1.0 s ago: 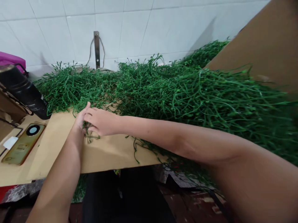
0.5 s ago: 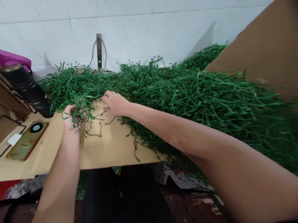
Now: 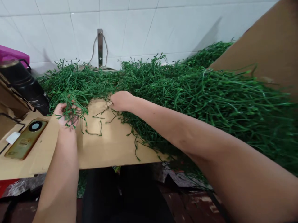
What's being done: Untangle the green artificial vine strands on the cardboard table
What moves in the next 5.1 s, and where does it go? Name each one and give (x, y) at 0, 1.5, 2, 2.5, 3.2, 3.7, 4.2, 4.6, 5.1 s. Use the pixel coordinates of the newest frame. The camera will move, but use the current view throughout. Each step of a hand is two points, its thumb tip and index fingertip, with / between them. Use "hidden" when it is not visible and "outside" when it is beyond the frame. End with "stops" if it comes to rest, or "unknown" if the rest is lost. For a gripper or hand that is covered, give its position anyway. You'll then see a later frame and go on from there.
tangled bunch of green vine strands: (74, 111) hidden hidden (77, 104) (87, 102) (104, 99) (104, 107) (97, 105) (94, 103)
right hand: (110, 106)/(113, 102) (109, 105)/(109, 102) (89, 143)/(85, 141) (119, 109)/(118, 107) (107, 110)/(111, 113) (112, 83)/(115, 88) (102, 98)/(107, 95) (110, 99)/(110, 97) (122, 90)/(118, 91)

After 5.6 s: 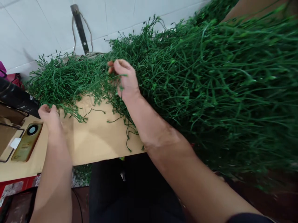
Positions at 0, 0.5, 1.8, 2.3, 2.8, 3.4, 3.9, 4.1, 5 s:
tangled bunch of green vine strands: (77, 104) (88, 103) (76, 106) (78, 109) (81, 113) (78, 113) (77, 112) (77, 111) (80, 113)
left hand: (63, 97)/(63, 98) (91, 104)/(88, 99) (67, 106)/(69, 101) (82, 97)/(82, 100) (84, 102)/(84, 106) (77, 102)/(80, 104) (76, 102)/(79, 104) (75, 103)/(77, 99) (83, 103)/(82, 100)
right hand: (115, 59)/(107, 65) (85, 87)/(89, 89) (91, 84)/(92, 83) (82, 92)/(89, 94) (84, 98)/(89, 90) (91, 97)/(96, 96) (89, 95)/(97, 101) (93, 98)/(95, 103) (90, 111)/(92, 114)

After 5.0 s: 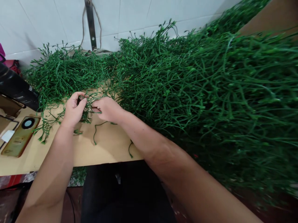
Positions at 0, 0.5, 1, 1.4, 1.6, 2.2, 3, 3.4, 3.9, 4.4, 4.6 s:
tangled bunch of green vine strands: (83, 110) (86, 112) (85, 111) (78, 111) (78, 109) (82, 113) (84, 115) (82, 116) (88, 114) (88, 114) (74, 112)
left hand: (87, 100)/(86, 97) (92, 100)/(90, 99) (88, 98)/(85, 103) (83, 97)/(79, 105) (84, 95)/(78, 104) (93, 101)/(91, 106) (98, 101)/(94, 107) (98, 101)/(95, 107) (102, 104)/(101, 108) (99, 103)/(96, 109) (83, 98)/(81, 105)
right hand: (94, 109)/(95, 113) (91, 99)/(89, 97) (96, 94)/(103, 101) (103, 73)/(100, 92) (115, 70)/(108, 89) (142, 70)/(132, 67) (100, 110)/(105, 118) (106, 112)/(111, 119) (97, 102)/(99, 101) (104, 105)/(107, 112) (114, 96)/(117, 109)

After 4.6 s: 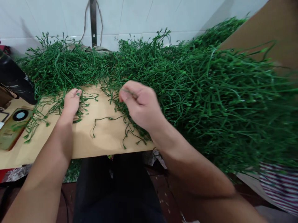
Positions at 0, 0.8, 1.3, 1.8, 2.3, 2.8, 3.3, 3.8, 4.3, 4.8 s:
tangled bunch of green vine strands: (72, 105) (85, 110) (57, 108) (79, 108) (80, 109) (82, 110) (75, 108) (80, 110) (84, 110) (87, 111)
left hand: (82, 92)/(79, 98) (98, 95)/(91, 103) (70, 89)/(71, 94) (95, 89)/(96, 99) (97, 95)/(97, 102) (98, 99)/(97, 105) (88, 95)/(90, 100) (97, 92)/(98, 98) (102, 96)/(100, 97) (104, 104)/(100, 108)
right hand: (117, 89)/(119, 102) (102, 103)/(105, 108) (109, 125)/(118, 135) (182, 74)/(159, 73) (99, 102)/(103, 107) (105, 108)/(113, 113) (171, 102)/(183, 119) (150, 90)/(156, 67) (100, 107)/(98, 103) (110, 99)/(113, 106)

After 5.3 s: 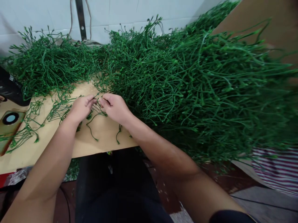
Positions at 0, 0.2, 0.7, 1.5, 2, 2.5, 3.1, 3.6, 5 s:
tangled bunch of green vine strands: (79, 110) (77, 109) (62, 109) (74, 111) (74, 109) (59, 110) (69, 108) (74, 109) (75, 107)
left hand: (96, 101)/(95, 106) (96, 102)/(97, 105) (86, 99)/(85, 103) (92, 89)/(90, 98) (82, 90)/(83, 96) (67, 86)/(68, 91) (84, 89)/(85, 96) (85, 88)/(84, 95) (92, 92)/(92, 98)
right hand: (100, 99)/(104, 107) (102, 103)/(108, 111) (128, 105)/(135, 123) (95, 103)/(93, 105) (94, 105)/(99, 110) (89, 129)/(96, 135) (105, 100)/(104, 94) (96, 111)/(96, 116) (104, 105)/(99, 108)

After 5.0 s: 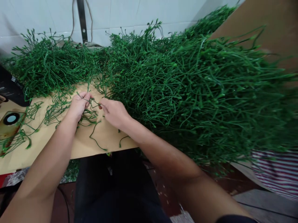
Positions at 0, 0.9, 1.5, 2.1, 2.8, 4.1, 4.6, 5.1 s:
tangled bunch of green vine strands: (75, 108) (72, 113) (84, 111) (92, 108) (87, 108) (84, 109) (73, 108) (86, 109)
left hand: (92, 93)/(92, 99) (75, 82)/(83, 83) (84, 87)/(85, 93) (92, 96)/(88, 93) (95, 96)/(90, 103) (86, 91)/(84, 99) (68, 87)/(69, 95) (89, 93)/(86, 100)
right hand: (104, 106)/(100, 109) (123, 100)/(121, 95) (98, 98)/(97, 100) (104, 93)/(106, 88) (96, 99)/(92, 94) (92, 111)/(94, 117) (109, 106)/(113, 120) (155, 86)/(149, 84)

